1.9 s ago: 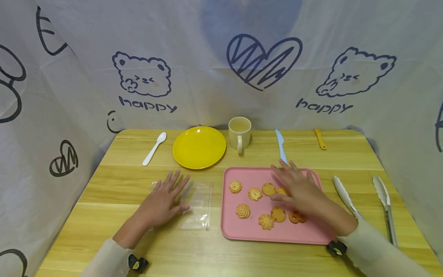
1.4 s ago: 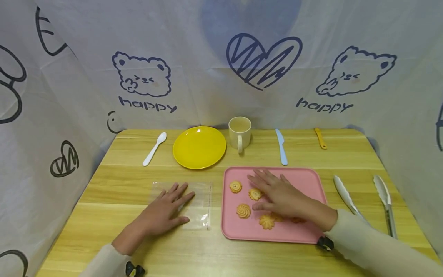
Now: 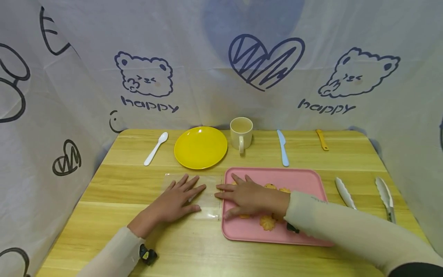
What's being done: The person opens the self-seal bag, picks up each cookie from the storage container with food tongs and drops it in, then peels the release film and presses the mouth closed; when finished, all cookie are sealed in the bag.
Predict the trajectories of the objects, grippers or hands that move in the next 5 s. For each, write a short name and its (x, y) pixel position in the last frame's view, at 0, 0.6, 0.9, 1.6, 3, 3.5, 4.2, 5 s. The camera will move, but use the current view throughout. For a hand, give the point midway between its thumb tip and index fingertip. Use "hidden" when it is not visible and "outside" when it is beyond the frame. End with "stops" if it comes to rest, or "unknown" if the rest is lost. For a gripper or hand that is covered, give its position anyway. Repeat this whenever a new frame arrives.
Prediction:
left hand: (202, 193) (194, 191) (194, 191) (191, 189) (187, 184) (184, 181) (186, 182) (190, 189)

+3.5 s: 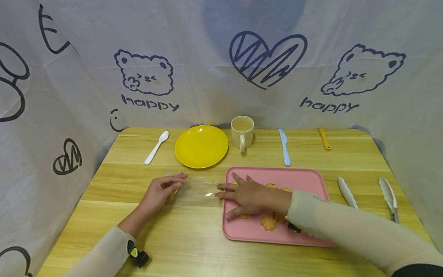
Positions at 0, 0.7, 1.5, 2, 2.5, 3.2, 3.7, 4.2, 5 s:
left hand: (184, 180) (186, 181) (191, 189) (188, 187) (185, 183) stops

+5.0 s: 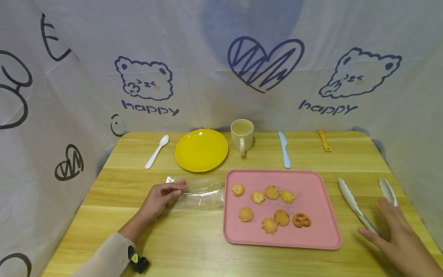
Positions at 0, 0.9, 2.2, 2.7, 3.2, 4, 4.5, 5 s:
metal tongs with white tips: (375, 214) (375, 215) (377, 207) (354, 205) (317, 199) (275, 190) (269, 188) (268, 188)
right hand: (360, 206) (374, 213) (375, 206) (350, 204) (315, 198) (269, 187) (263, 184) (261, 185)

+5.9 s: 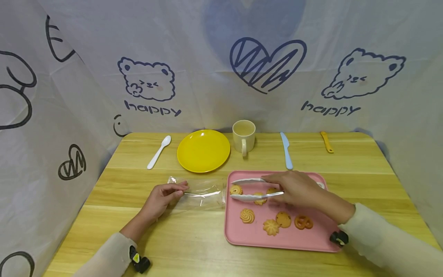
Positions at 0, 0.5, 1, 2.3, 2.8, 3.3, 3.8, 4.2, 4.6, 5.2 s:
metal tongs with white tips: (267, 188) (255, 187) (242, 190) (218, 195) (219, 195) (224, 193) (235, 192) (246, 192) (258, 193) (283, 197)
small swirl cookie: (236, 190) (226, 190) (214, 193) (192, 200) stops
right hand: (260, 186) (250, 184) (238, 188) (216, 192) (217, 192) (223, 190) (233, 191) (242, 190) (254, 191) (278, 194)

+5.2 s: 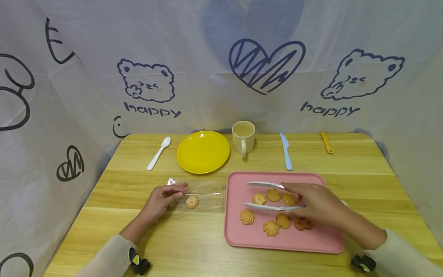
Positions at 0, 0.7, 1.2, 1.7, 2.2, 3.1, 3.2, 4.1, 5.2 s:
metal tongs with white tips: (282, 198) (304, 198) (305, 198) (305, 197) (301, 195) (269, 191) (262, 191) (230, 194) (219, 198)
round chocolate chip cookie: (273, 195) (273, 195) (274, 195) (273, 194) (269, 192) (238, 192) (233, 192) (202, 198) (193, 202)
right hand: (278, 196) (297, 196) (298, 196) (298, 195) (294, 193) (264, 188) (258, 188) (227, 191) (217, 194)

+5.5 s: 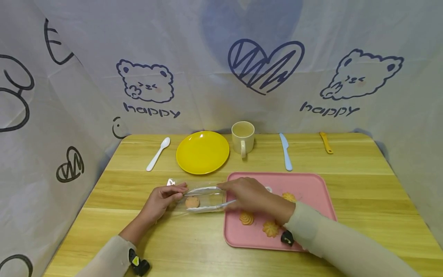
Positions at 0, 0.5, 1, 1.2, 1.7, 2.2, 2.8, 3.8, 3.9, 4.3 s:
metal tongs with white tips: (221, 198) (228, 197) (239, 195) (245, 194) (257, 195) (273, 197) (286, 201) (290, 203) stops
right hand: (218, 194) (226, 193) (236, 192) (242, 192) (253, 192) (267, 195) (279, 199) (284, 200) stops

